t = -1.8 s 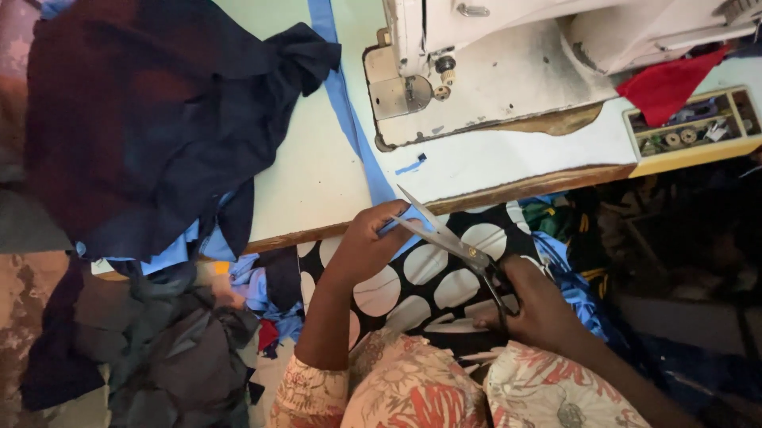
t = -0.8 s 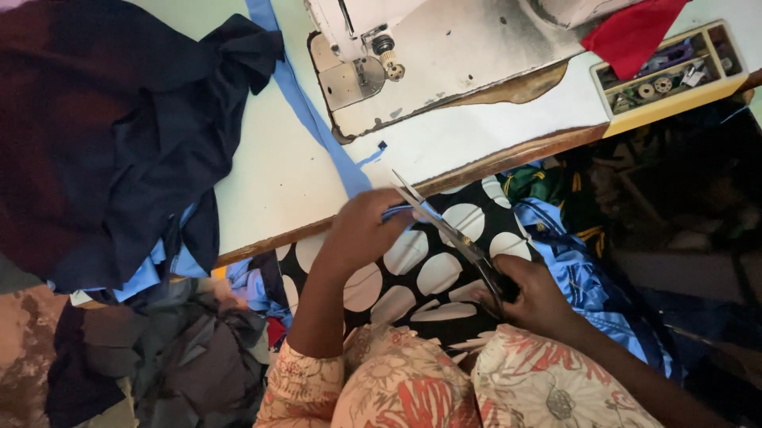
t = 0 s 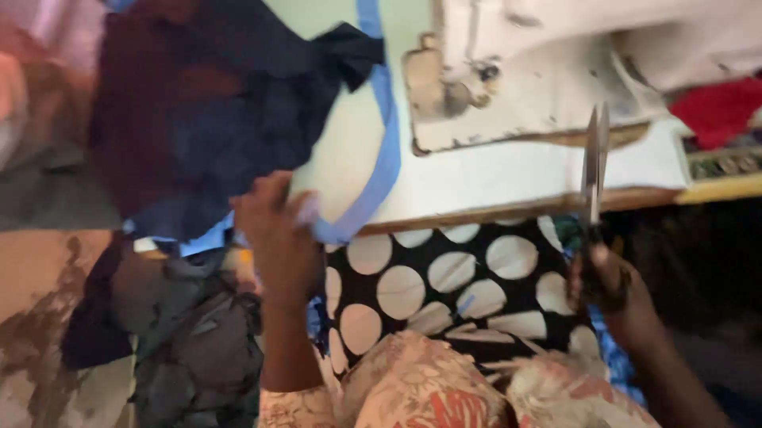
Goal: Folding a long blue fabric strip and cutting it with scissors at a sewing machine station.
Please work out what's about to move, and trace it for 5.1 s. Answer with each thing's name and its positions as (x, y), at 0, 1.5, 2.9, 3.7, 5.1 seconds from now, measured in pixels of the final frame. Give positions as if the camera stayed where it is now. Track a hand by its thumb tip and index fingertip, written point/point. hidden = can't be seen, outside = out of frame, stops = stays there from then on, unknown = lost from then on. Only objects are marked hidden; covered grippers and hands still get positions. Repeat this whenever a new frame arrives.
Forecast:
black-handled scissors: (592, 214) (606, 114) hidden (610, 99) (610, 99)
long blue fabric strip: (386, 160) outside (161, 75) (180, 278) (272, 272)
navy and light blue garments: (214, 119) (214, 119) (275, 111) (202, 93) (187, 135)
left hand: (314, 220)/(314, 197) outside (158, 161)/(164, 167) (150, 282)/(168, 288) (233, 239)/(253, 260)
right hand: (599, 252)/(578, 276) (593, 138)/(618, 97) (294, 157)/(258, 85) (264, 134)/(266, 96) (314, 337)/(318, 331)

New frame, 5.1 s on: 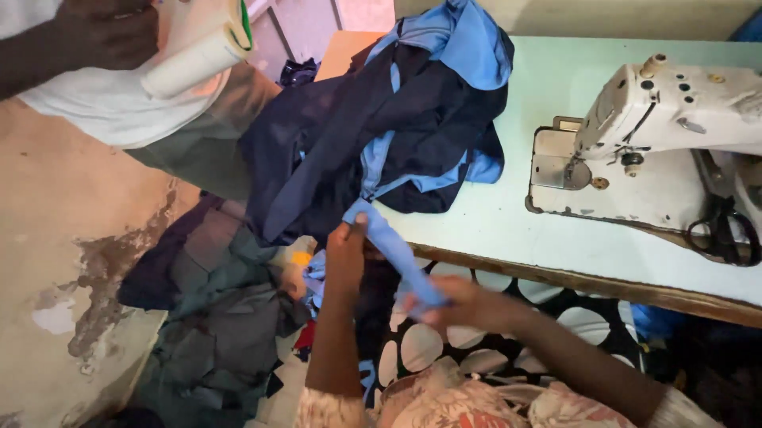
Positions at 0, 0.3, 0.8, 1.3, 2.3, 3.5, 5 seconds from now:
long blue fabric strip: (393, 250) (527, 285) (478, 296) (414, 298) (449, 264) (448, 264) (462, 263)
left hand: (363, 215)/(370, 239) (298, 197)/(297, 212) (316, 214)/(306, 201) (284, 253)/(281, 252) (306, 228)/(303, 233) (321, 239)/(317, 235) (332, 237)/(311, 230)
right hand: (426, 309)/(421, 310) (537, 291)/(525, 284) (570, 320)/(557, 310) (526, 330)/(524, 342) (575, 293)/(572, 297) (594, 298)/(602, 293) (623, 293)/(631, 292)

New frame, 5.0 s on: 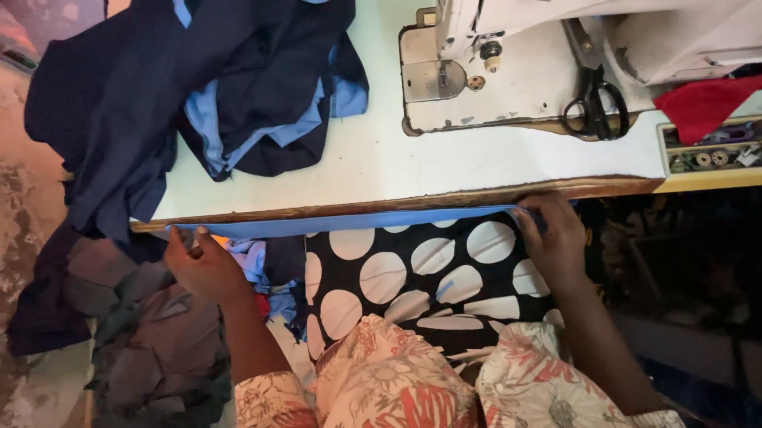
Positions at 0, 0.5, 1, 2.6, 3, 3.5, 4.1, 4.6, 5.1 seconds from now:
black-handled scissors: (591, 81) (591, 81) (591, 81) (591, 81) (591, 81) (592, 78) (528, 241) (468, 252) (612, 157)
long blue fabric strip: (351, 221) (351, 219) (351, 220) (401, 217) (485, 221) (373, 159) (414, 157) (417, 174) (451, 220)
left hand: (201, 231)/(171, 231) (199, 231)/(169, 229) (201, 230)/(170, 229) (245, 193)/(241, 176) (480, 219)/(488, 228) (377, 154)/(383, 149) (414, 158)/(412, 173) (414, 178)/(415, 194) (440, 191)/(446, 189)
right hand: (513, 208)/(521, 205) (513, 206)/(522, 205) (511, 206)/(519, 203) (496, 208)/(496, 203) (513, 222)/(499, 215) (594, 104)/(598, 96) (547, 271)/(538, 290) (477, 291)/(479, 288) (610, 185)/(620, 177)

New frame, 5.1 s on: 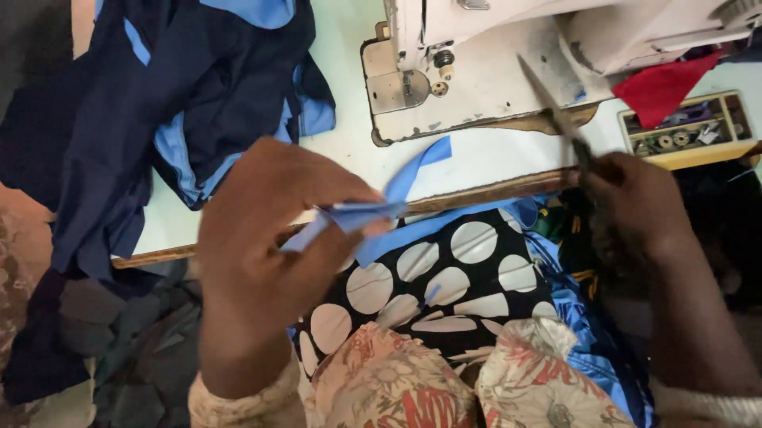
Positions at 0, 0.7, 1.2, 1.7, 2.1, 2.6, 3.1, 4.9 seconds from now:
black-handled scissors: (577, 149) (592, 87) (592, 87) (592, 87) (592, 87) (592, 87) (592, 87) hidden
long blue fabric strip: (417, 232) (417, 232) (417, 232) (413, 253) (333, 192) (440, 271) (453, 257) (344, 192)
shorter blue fabric strip: (351, 218) (417, 148) (398, 158) (402, 165) (408, 167) (420, 189) stops
left hand: (373, 211)/(381, 208) (270, 31)/(262, 33) (254, 169)/(241, 161) (421, 296)/(434, 288) (329, 201)/(324, 177) (411, 276)/(425, 237) (233, 299)/(238, 315) (226, 211)/(228, 208)
right hand: (575, 177)/(585, 168) (591, 228)/(567, 224) (541, 134)/(545, 132) (539, 134)/(544, 123) (511, 176)/(519, 131) (479, 220)/(442, 227) (676, 186)/(691, 188) unknown

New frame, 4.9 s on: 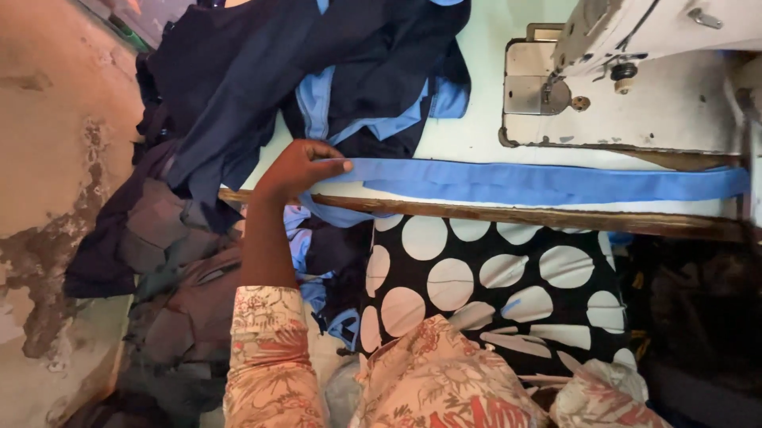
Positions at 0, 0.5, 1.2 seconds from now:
black-handled scissors: hidden (424, 274) (396, 243)
long blue fabric strip: (476, 176) (450, 179) (335, 176)

